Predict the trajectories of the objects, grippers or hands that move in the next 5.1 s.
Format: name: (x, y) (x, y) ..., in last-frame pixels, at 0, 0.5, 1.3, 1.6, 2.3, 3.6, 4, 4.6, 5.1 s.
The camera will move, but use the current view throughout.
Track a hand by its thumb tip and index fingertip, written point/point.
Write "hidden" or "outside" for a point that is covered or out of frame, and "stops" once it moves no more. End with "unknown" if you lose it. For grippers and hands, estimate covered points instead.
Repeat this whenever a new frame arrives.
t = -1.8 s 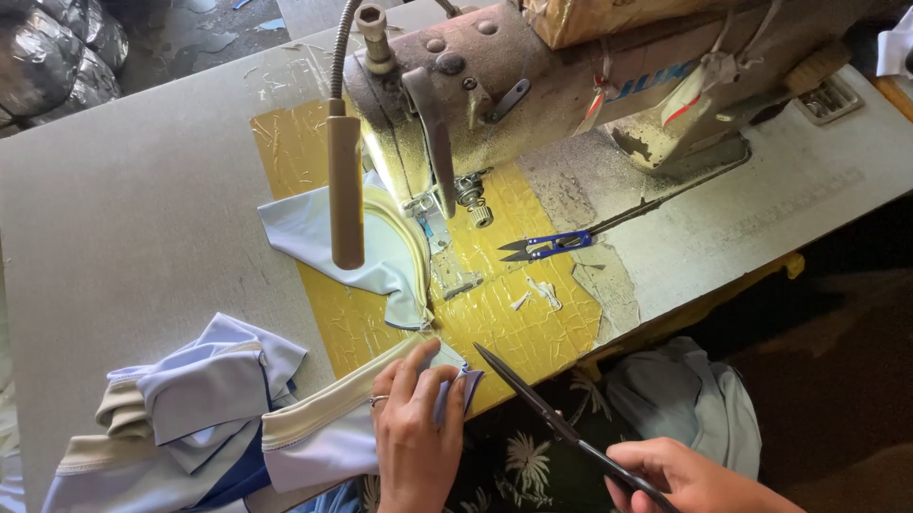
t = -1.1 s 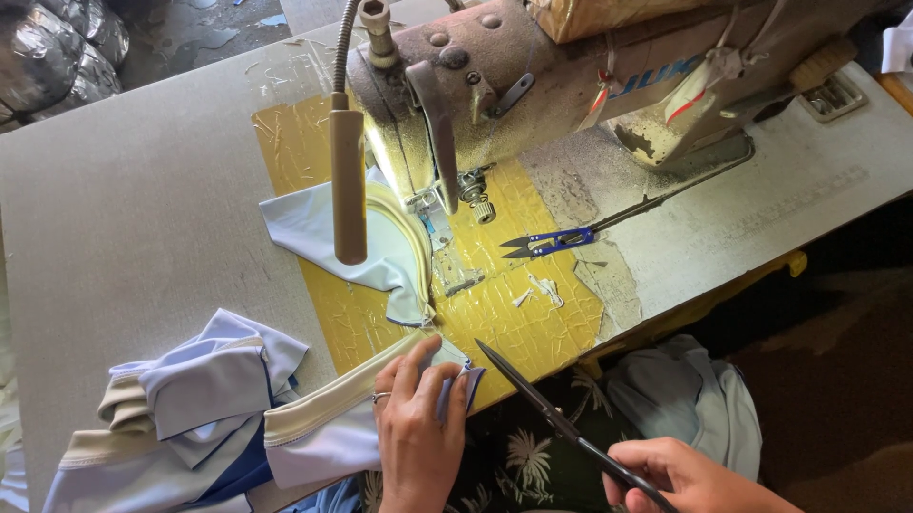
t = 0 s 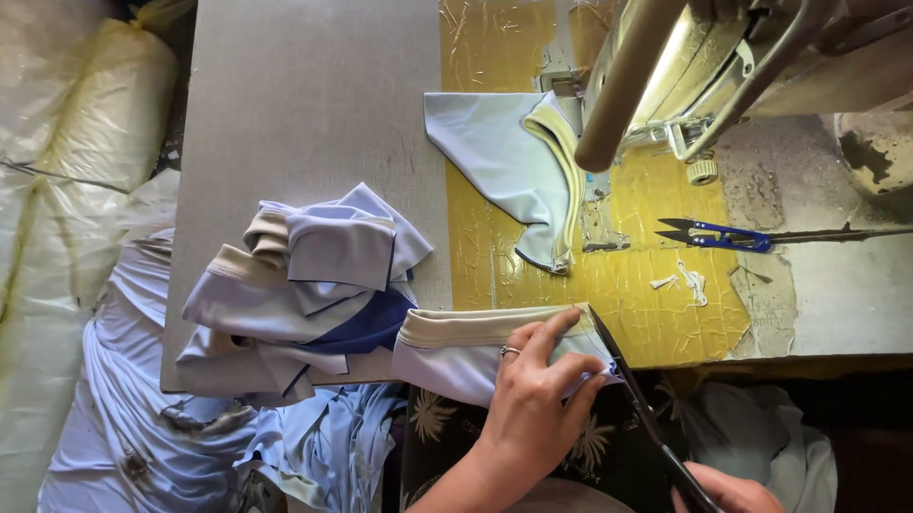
large black scissors: (643, 409) (636, 411) (631, 421) (693, 395) hidden (714, 383) (723, 387) (690, 410) (674, 410)
pale blue fabric piece with beige band: (474, 353) (472, 355) (474, 360) (402, 305) (376, 228) stops
pale blue fabric piece with beige band: (514, 165) (514, 165) (514, 165) (514, 165) (508, 186) (512, 283) (506, 325) (509, 324) (500, 330)
left hand: (601, 377)/(596, 372) (604, 382)/(596, 379) (588, 384)/(585, 380) (374, 310)/(400, 298) (543, 269)/(539, 263) (592, 355)/(616, 332) (633, 362)/(619, 335) (630, 368)/(617, 364) (630, 382)/(625, 379)
right hand: (674, 501)/(684, 512) (668, 506)/(685, 512) (649, 506)/(670, 512) (676, 467)/(682, 494) unknown

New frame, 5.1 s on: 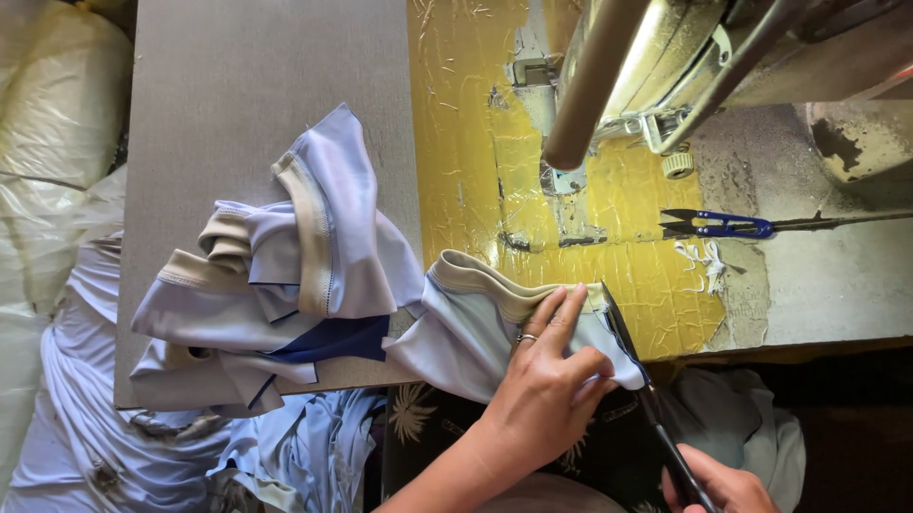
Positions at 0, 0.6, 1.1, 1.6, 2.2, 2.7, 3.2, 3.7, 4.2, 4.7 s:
large black scissors: (651, 402) (644, 402) (638, 404) (647, 405) (646, 426) (730, 376) (850, 266) (848, 230) stops
pale blue fabric piece with beige band: (474, 328) (469, 330) (467, 328) (467, 329) (457, 321) (462, 310) (480, 303) (463, 300) (483, 336) (654, 469)
bunch of white fabric scraps: (706, 264) (706, 264) (706, 264) (706, 264) (706, 264) (706, 264) (712, 266) (793, 332) stops
left hand: (606, 377)/(601, 374) (601, 373)/(594, 376) (601, 370)/(591, 375) (603, 375)/(589, 379) (570, 303)/(569, 304) (575, 298)/(568, 282) (732, 349)/(675, 247) (623, 384)/(569, 282) (541, 404)/(564, 402) (606, 440)/(593, 410)
right hand: (669, 490)/(684, 509) (662, 489)/(677, 503) (658, 485)/(678, 512) (673, 488)/(679, 509) outside (872, 481)/(768, 442) (823, 336)/(860, 335) (664, 321)/(671, 268) (609, 410)/(586, 392) (727, 485)/(711, 466)

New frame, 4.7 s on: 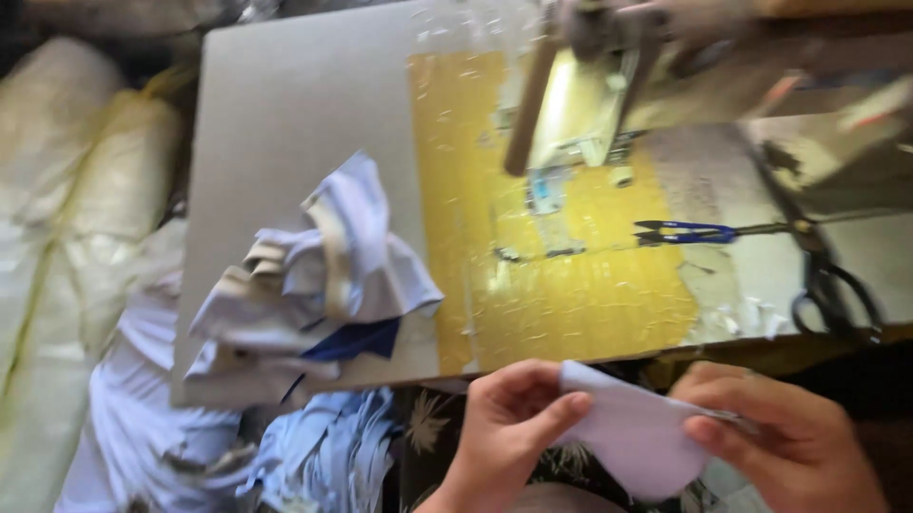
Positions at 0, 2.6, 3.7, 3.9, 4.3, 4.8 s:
blue thread snips: (688, 234) (688, 234) (669, 234) (689, 287) (702, 369) (783, 345)
pale blue fabric piece with beige band: (635, 435) (680, 315) (518, 334) (533, 332) (593, 372) (630, 341)
left hand: (587, 404)/(577, 383) (443, 276)/(443, 266) (603, 379)/(601, 367) (623, 360)/(621, 345) (664, 366)/(667, 357) (733, 328)/(736, 320)
right hand: (692, 435)/(679, 422) (912, 327)/outside (677, 248)/(679, 227) (688, 292)/(681, 271) (689, 399)/(678, 338) (765, 360)/(776, 316)

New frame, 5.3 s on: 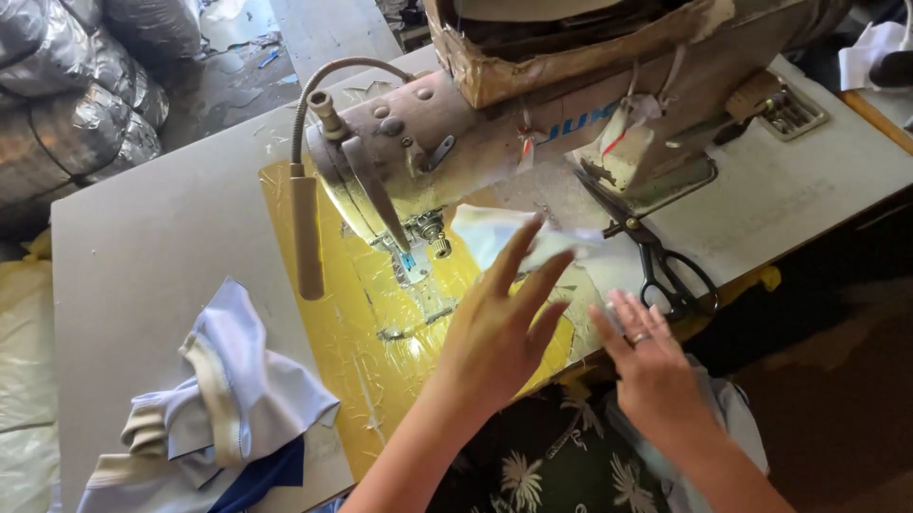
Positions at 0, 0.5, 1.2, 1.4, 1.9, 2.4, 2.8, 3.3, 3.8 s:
blue thread snips: hidden hidden hidden (581, 415) (579, 432) (576, 453) (573, 472) (594, 473) (598, 454)
pale blue fabric piece with beige band: (245, 373) (245, 373) (217, 373) (372, 398) (408, 373) (476, 479) (478, 483) (495, 488) (521, 467)
pale blue fabric piece with beige band: (521, 239) (511, 267) stops
left hand: (560, 300)/(563, 256) (187, 473)/(179, 467) (228, 400)/(221, 389) (461, 469)/(453, 437) (395, 422)/(414, 398) (486, 501)/(475, 498) (445, 495)/(447, 477) (464, 488)/(467, 468) (509, 488)/(490, 462)
right hand: (643, 360)/(594, 307) (644, 349)/(617, 332) (593, 392)/(556, 392) (544, 392)/(532, 384) (440, 434)/(431, 398) (476, 500)/(472, 481) (518, 480)/(520, 478) (543, 480)/(545, 481) (550, 472)/(535, 451)

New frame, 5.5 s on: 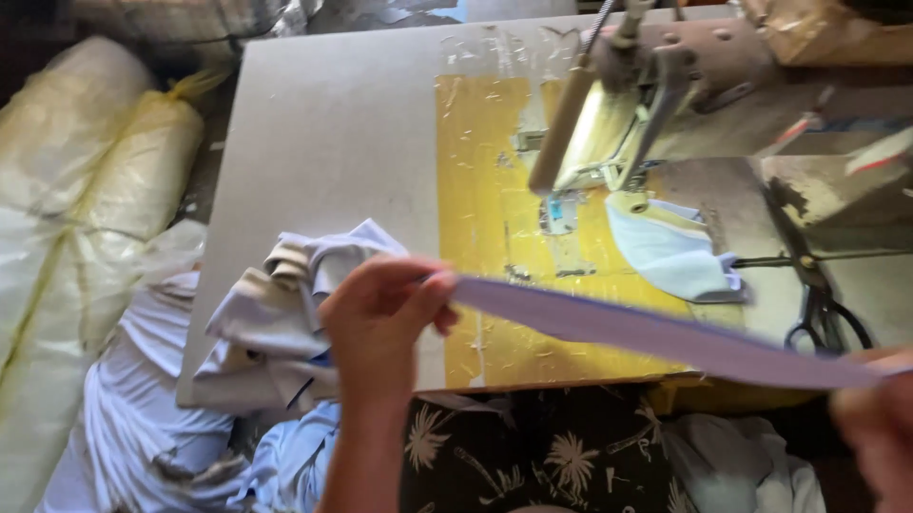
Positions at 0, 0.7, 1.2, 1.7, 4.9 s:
blue thread snips: hidden (718, 391) (661, 388) (766, 284) hidden
pale blue fabric piece with beige band: (656, 339) (573, 365) (525, 317) (567, 342) (638, 240)
left hand: (453, 283)/(439, 269) (549, 346)/(543, 338) (609, 369)/(620, 366) (599, 363)/(599, 360) (305, 315)/(304, 308)

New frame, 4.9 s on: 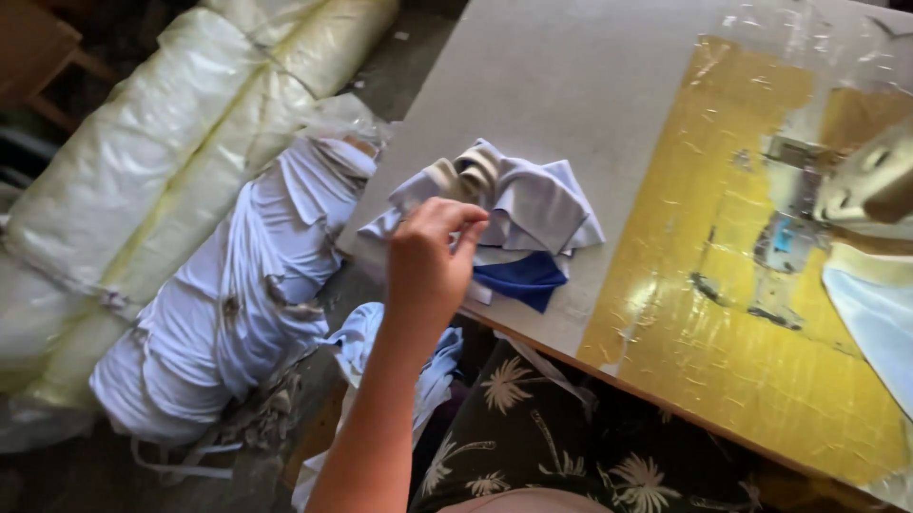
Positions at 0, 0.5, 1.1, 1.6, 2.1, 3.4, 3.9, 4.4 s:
pale blue fabric piece with beige band: (536, 207) (536, 193) (842, 490) outside (830, 484) outside outside (791, 329)
left hand: (482, 224)/(487, 217) (544, 242)/(549, 234) (808, 421)/(838, 423) outside (813, 456)/(836, 404) (818, 272)/(820, 250) outside outside

